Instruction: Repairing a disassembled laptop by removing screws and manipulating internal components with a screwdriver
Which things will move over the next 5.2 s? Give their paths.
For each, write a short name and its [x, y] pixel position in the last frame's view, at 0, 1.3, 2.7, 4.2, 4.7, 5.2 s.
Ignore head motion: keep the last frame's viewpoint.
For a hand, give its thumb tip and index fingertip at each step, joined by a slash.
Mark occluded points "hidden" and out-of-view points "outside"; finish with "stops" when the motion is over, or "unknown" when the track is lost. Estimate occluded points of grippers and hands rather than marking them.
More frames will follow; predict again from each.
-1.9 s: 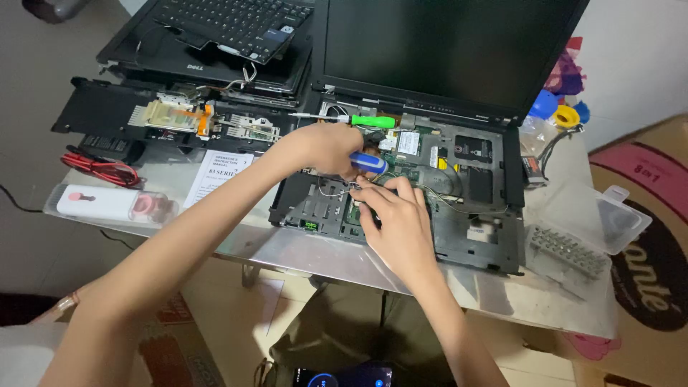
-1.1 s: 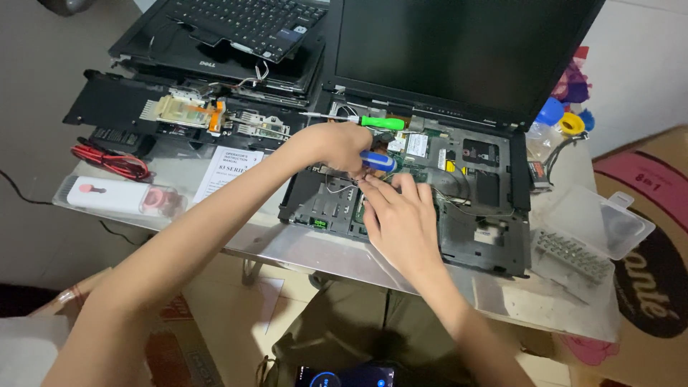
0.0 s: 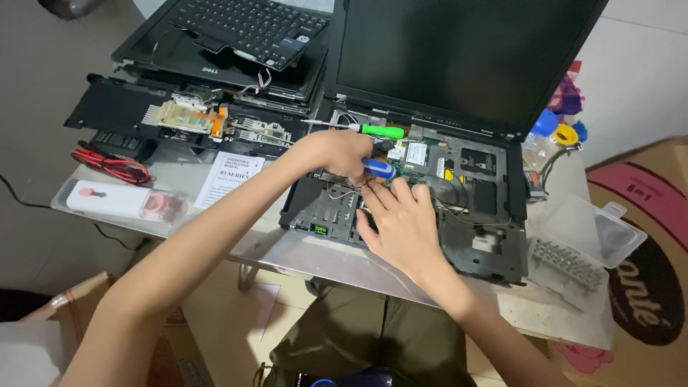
blue-handled screwdriver: [369, 166] [370, 172] [366, 166] [341, 109] [346, 111] [360, 113]
left hand: [359, 192]/[360, 170] [361, 187]/[358, 171] [358, 186]/[354, 173] [358, 102]/[348, 103] [362, 104]/[352, 103] [383, 111]/[366, 82]

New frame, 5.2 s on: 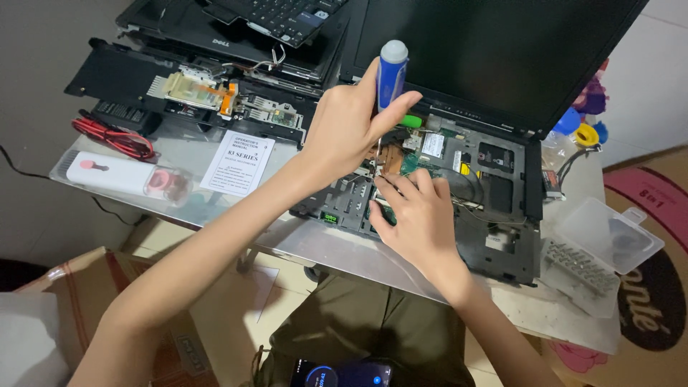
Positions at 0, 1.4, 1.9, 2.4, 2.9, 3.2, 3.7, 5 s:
blue-handled screwdriver: [387, 99] [405, 86] [406, 86] [406, 86] [407, 91] [409, 99] [395, 101] [257, 102]
left hand: [413, 99]/[395, 66] [425, 86]/[413, 69] [426, 86]/[413, 74] [427, 87]/[411, 76] [425, 103]/[400, 82] [416, 115]/[407, 96] [400, 114]/[393, 101] [232, 82]/[233, 74]
right hand: [374, 199]/[377, 177] [425, 52]/[410, 10] [426, 51]/[410, 17] [425, 53]/[408, 18] [418, 63]/[418, 28] [409, 74]/[429, 42] [413, 123]/[416, 116] [409, 163]/[406, 159]

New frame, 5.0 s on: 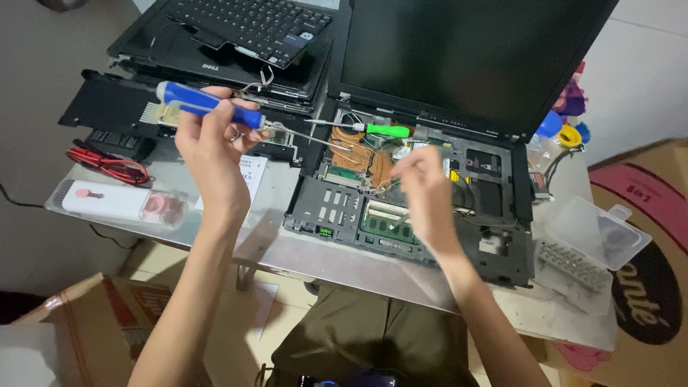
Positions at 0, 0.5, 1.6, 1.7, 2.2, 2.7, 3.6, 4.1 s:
blue-handled screwdriver: [247, 117] [260, 119] [280, 127] [280, 127] [284, 128] [285, 126] [293, 127] [301, 130]
left hand: [222, 100]/[223, 92] [234, 101]/[232, 93] [254, 109]/[258, 103] [255, 109]/[259, 103] [256, 112]/[260, 105] [258, 109]/[259, 99] [267, 105]/[269, 102] [276, 108]/[276, 102]
right hand: [399, 169]/[396, 165] [465, 202]/[466, 218] [396, 159]/[370, 162] [396, 161]/[371, 163] [392, 167]/[369, 170] [392, 164]/[380, 166] [397, 165]/[393, 162] [399, 164]/[393, 164]

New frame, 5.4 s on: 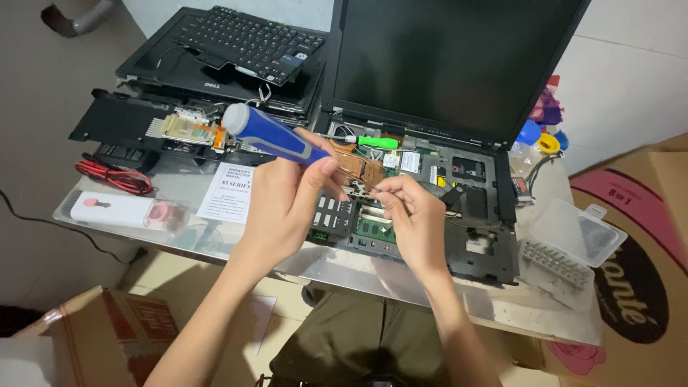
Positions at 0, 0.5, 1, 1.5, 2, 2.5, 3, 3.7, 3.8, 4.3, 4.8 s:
blue-handled screwdriver: hidden [275, 135] [284, 137] [200, 100] [237, 124] [242, 130] stops
green-handled screwdriver: [357, 140] [357, 140] [357, 140] [357, 140] [357, 140] [358, 138] [364, 71] [395, 133] [393, 140] [385, 155] [381, 173]
left hand: [332, 158]/[336, 162] [288, 128]/[304, 141] [295, 132]/[309, 144] [209, 103]/[198, 103] [245, 135]/[244, 123] [336, 139]/[337, 127] [345, 95]/[346, 92] [366, 157]/[362, 141] [367, 160]/[363, 143] [372, 169]/[360, 148] [381, 181]/[367, 166]
right hand: [378, 190]/[373, 191] [377, 193]/[372, 192] [381, 188]/[374, 188] [430, 177]/[414, 188] [437, 177]/[424, 185] [437, 179]/[424, 183] [445, 180]/[432, 182] [429, 197]/[424, 191] [428, 200]/[424, 194] [427, 199]/[423, 194] [421, 199]/[418, 193]

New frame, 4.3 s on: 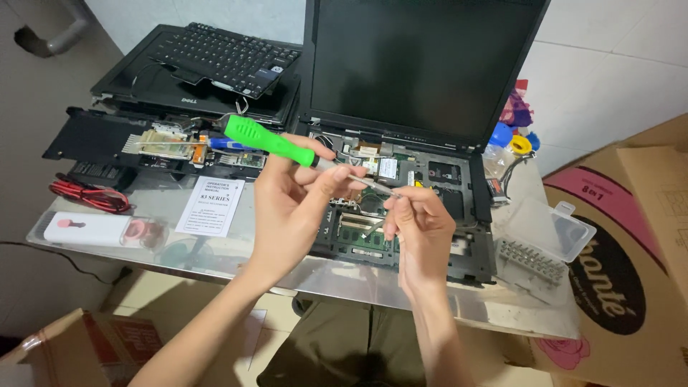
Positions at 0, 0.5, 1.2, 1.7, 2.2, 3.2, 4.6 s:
green-handled screwdriver: [307, 158] [311, 176] [302, 177] [299, 173] [291, 169] [299, 146] [318, 155]
left hand: [338, 173]/[326, 154] [348, 185]/[334, 171] [342, 186]/[328, 172] [344, 186]/[330, 171] [332, 182]/[319, 165] [325, 162]/[315, 155] [337, 171]/[326, 160]
right hand: [399, 201]/[395, 196] [394, 201]/[391, 195] [389, 204]/[390, 194] [389, 203]/[389, 198] [391, 203]/[395, 184] [347, 219]/[340, 206] [350, 221]/[339, 206]

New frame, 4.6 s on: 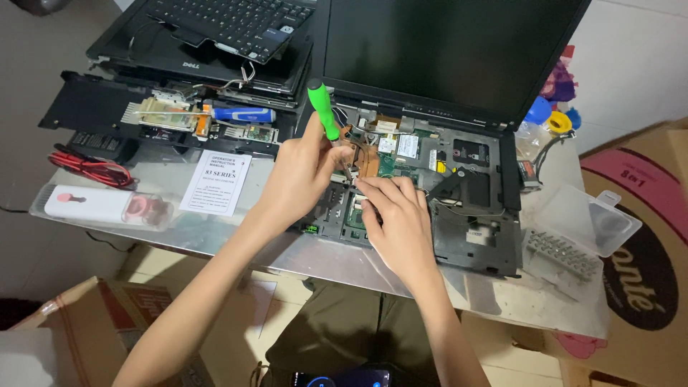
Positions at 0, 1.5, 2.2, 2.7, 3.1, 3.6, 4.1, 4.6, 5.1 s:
green-handled screwdriver: [333, 133] [341, 134] [347, 135] [305, 138] [306, 169] [281, 189] [311, 212] [331, 215] [307, 188]
left hand: [353, 148]/[341, 136] [349, 155]/[343, 134] [354, 152]/[344, 134] [328, 142]/[321, 132] [336, 164]/[326, 157] [303, 181]/[299, 178] [341, 198]/[328, 192] [365, 211]/[345, 194] [333, 184]/[320, 173]
right hand: [365, 202]/[354, 186] [336, 114]/[327, 91] [333, 118]/[345, 87] [386, 162]/[377, 159] [386, 155]/[379, 148] [399, 155]/[374, 152] [396, 148]/[381, 148] [409, 146]/[393, 142] [406, 151]/[391, 146]

